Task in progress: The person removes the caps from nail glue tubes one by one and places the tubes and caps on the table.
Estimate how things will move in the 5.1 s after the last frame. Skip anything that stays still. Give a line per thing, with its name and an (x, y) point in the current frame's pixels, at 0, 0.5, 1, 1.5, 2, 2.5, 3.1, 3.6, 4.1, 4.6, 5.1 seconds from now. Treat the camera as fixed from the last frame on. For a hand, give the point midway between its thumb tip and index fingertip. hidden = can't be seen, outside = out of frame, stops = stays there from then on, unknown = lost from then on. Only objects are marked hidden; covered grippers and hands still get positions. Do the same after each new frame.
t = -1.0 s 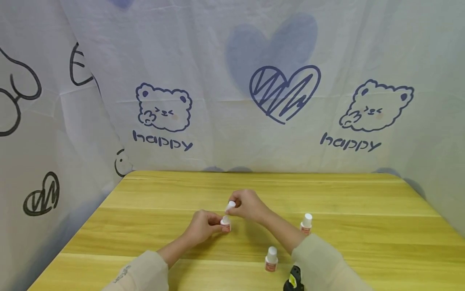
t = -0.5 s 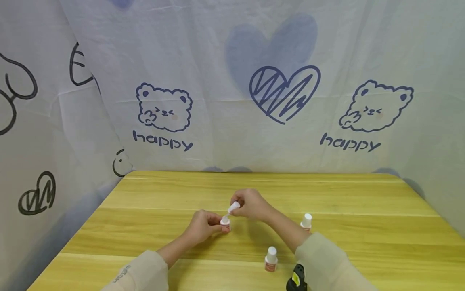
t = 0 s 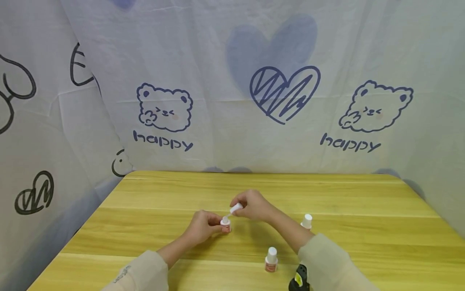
white nail glue cap: (236, 208) (240, 209) (244, 212) (245, 216) (245, 220) (244, 222) (242, 223) stops
left hand: (228, 222) (228, 222) (228, 222) (228, 222) (228, 222) (227, 223) (228, 223) (228, 223) (228, 223) (227, 223) (219, 215)
right hand: (231, 207) (234, 208) (237, 209) (240, 212) (240, 216) (239, 216) (238, 219) (237, 219) (238, 219) (238, 219) (248, 214)

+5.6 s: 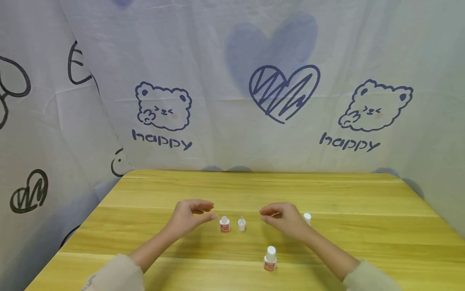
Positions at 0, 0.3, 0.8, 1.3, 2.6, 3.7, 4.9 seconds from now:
left hand: (215, 207) (224, 215) (243, 234) (255, 245) (270, 256) stops
right hand: (258, 212) (262, 216) (266, 227) (268, 238) (265, 247) stops

